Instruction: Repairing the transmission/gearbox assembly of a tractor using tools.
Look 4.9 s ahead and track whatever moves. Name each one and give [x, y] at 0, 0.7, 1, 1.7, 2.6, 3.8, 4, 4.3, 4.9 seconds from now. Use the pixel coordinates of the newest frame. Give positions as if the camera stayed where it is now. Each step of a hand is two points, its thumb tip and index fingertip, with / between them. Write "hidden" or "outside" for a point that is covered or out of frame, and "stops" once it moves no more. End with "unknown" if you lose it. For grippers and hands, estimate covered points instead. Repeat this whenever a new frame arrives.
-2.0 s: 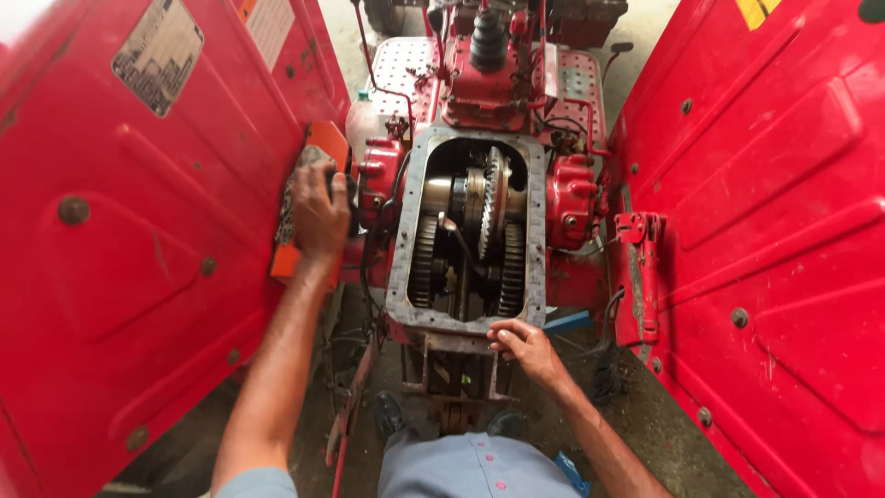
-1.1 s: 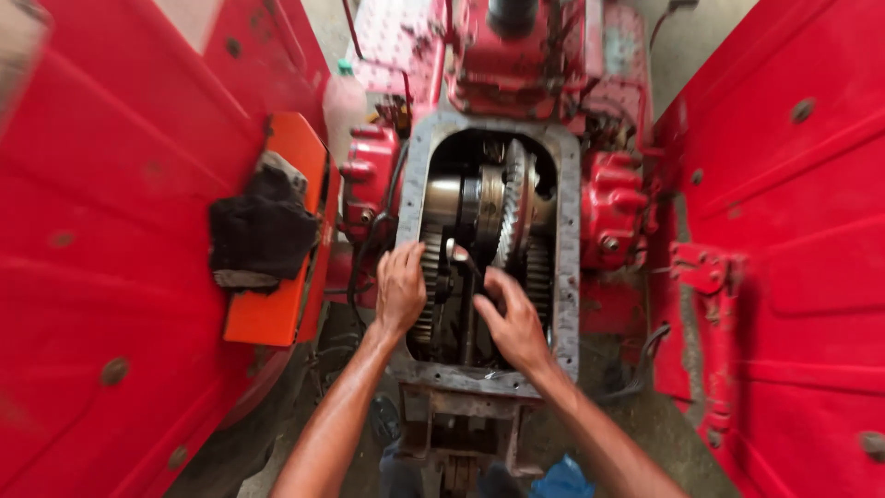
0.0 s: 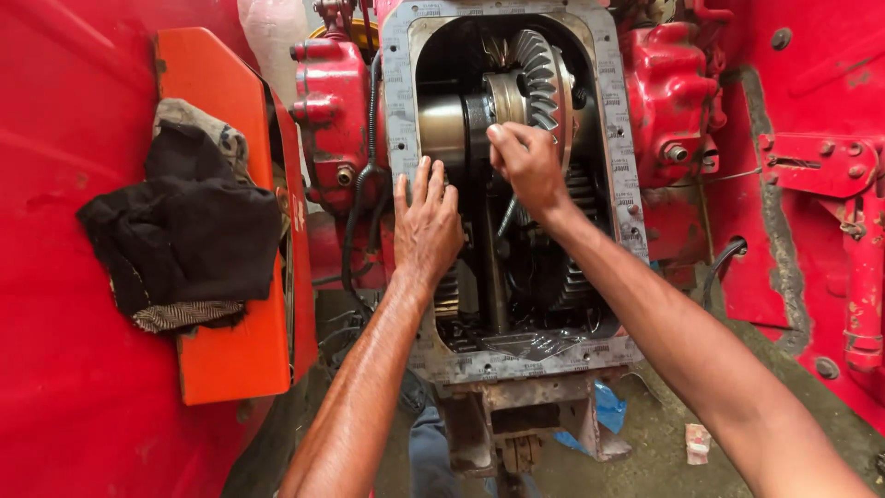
silver ring spanner: [514, 196] [507, 199] [516, 213] [515, 215] [519, 209] [523, 224] [518, 204] [520, 211] [523, 230]
left hand: [448, 209]/[447, 191] [458, 220]/[457, 210] [458, 216]/[454, 210] [456, 216]/[453, 214] [455, 218]/[451, 216] stops
right hand: [494, 126]/[500, 165] [487, 171]/[496, 196] [498, 196]/[505, 210] [501, 189]/[517, 216] [509, 173]/[514, 206] [530, 188]/[530, 219] [513, 180]/[520, 208] [512, 192]/[517, 211] [508, 220]/[519, 222]

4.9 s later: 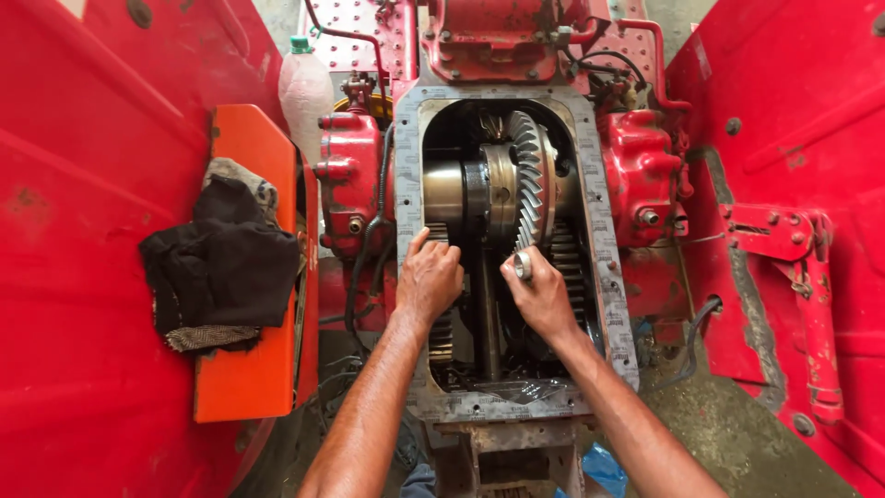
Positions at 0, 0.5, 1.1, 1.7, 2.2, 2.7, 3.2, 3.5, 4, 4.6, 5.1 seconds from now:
silver ring spanner: [524, 278] [498, 250] [491, 283] [493, 275] [521, 244] [518, 264] [512, 255] [508, 251] [510, 251] [504, 261] [505, 259]
right hand: [505, 265]/[515, 267] [495, 252]/[499, 250] [506, 213]/[489, 224] [505, 203]/[491, 219] [510, 208]/[501, 213] [515, 236]/[510, 234] [509, 238]/[506, 236] [502, 241]/[506, 230] [504, 246]/[516, 229] [482, 255]/[482, 231] [483, 252]/[483, 233]

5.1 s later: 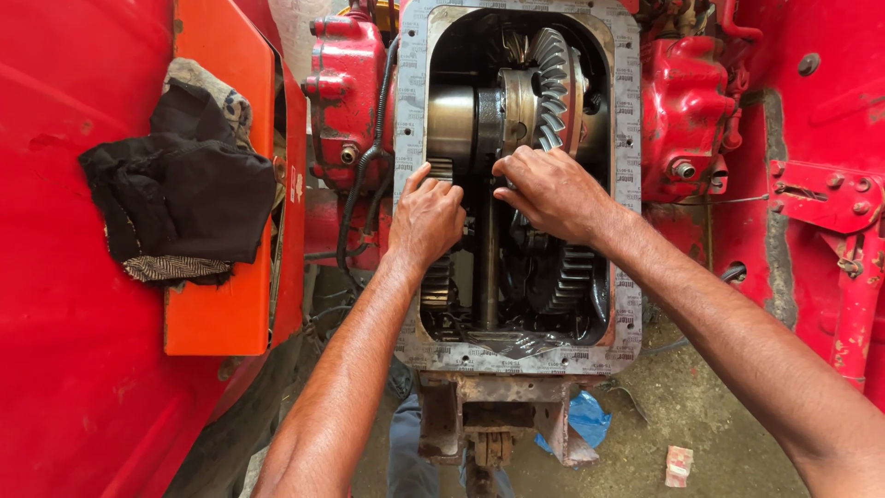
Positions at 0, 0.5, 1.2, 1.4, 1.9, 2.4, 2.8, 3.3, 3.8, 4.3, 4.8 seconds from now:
silver ring spanner: [520, 208] [519, 207] [521, 203] [522, 203] [509, 184] [511, 171] [510, 179] [510, 174] [512, 174] [511, 164] [507, 171]
right hand: [497, 197]/[499, 174] [495, 196]/[498, 172] [500, 192]/[502, 166] [499, 192]/[502, 168] [500, 146]/[486, 140] [529, 125]/[507, 122] [521, 130]/[501, 138] [520, 126]/[500, 139] [521, 122]/[504, 137] [520, 113]/[505, 128] [510, 123]/[494, 140]

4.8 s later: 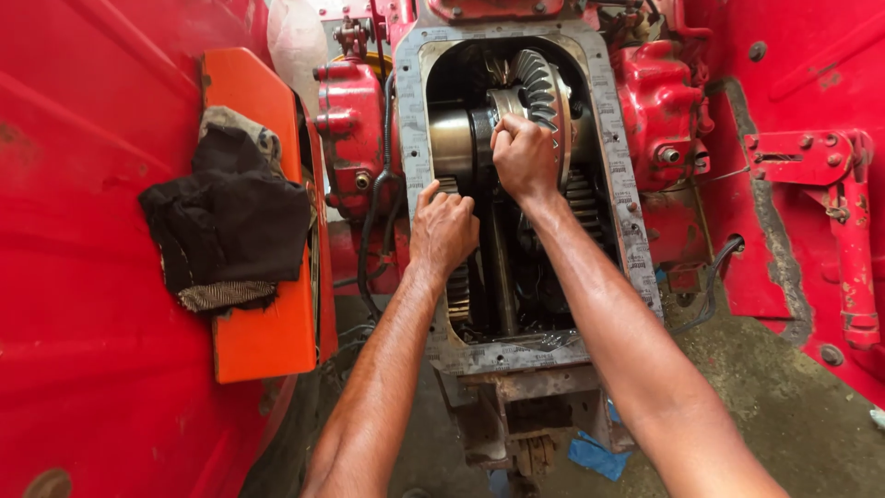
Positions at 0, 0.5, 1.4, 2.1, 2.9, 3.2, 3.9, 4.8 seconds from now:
silver ring spanner: [514, 172] [523, 195] [533, 200] [526, 190] [513, 149] [509, 152] [508, 159] [525, 176]
right hand: [510, 129]/[499, 147] [517, 160]/[506, 176] [518, 155]/[510, 169] [502, 169]/[500, 175] [482, 95]/[485, 113] [478, 102]/[482, 121] [482, 108]/[486, 127] [498, 144]/[506, 149]

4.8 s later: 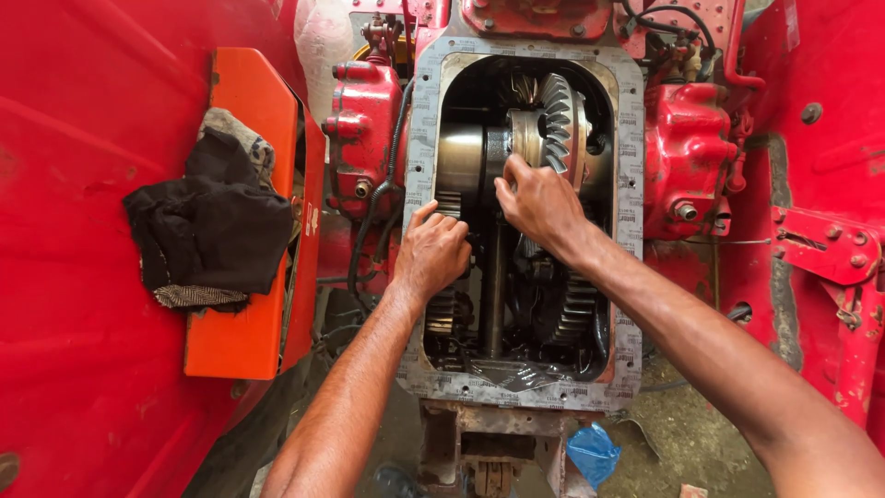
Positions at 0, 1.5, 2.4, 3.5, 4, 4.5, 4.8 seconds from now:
silver ring spanner: [523, 217] [522, 244] [520, 263] [512, 260] stops
left hand: [462, 239]/[458, 239] [532, 276]/[522, 271] [533, 274]/[530, 260] [533, 274]/[522, 270] [530, 274]/[521, 261] [518, 278]/[516, 259] [519, 280]/[514, 272]
right hand: [500, 181]/[510, 185] [501, 216]/[519, 206] [511, 257]/[531, 203] [564, 185]/[579, 145] [579, 129]/[580, 102] [570, 128]/[578, 108] [568, 131]/[576, 111]

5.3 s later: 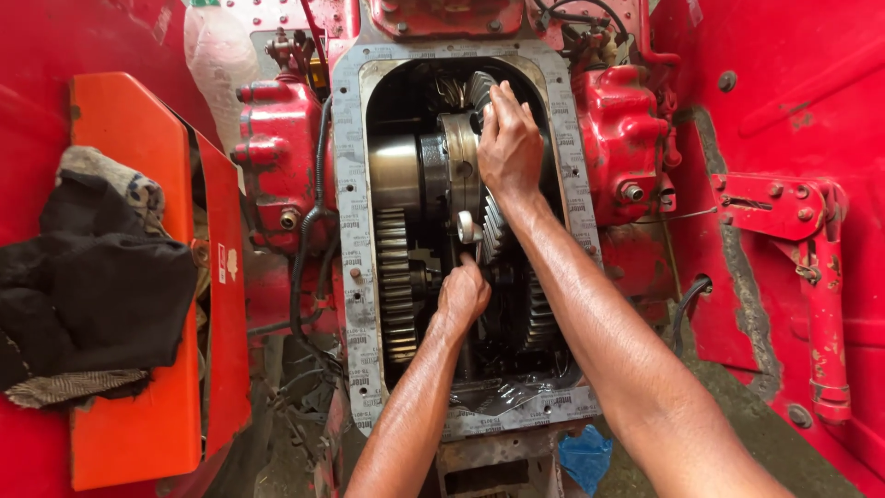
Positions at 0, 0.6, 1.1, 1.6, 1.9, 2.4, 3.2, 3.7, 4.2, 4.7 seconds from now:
right hand: [490, 104]/[494, 86] [491, 104]/[495, 86] [490, 105]/[493, 86] [486, 114]/[495, 82] [487, 121]/[497, 89] [490, 108]/[498, 79] [494, 111]/[503, 77] [495, 121]/[504, 87] [490, 118]/[498, 84] [488, 114]/[504, 77]

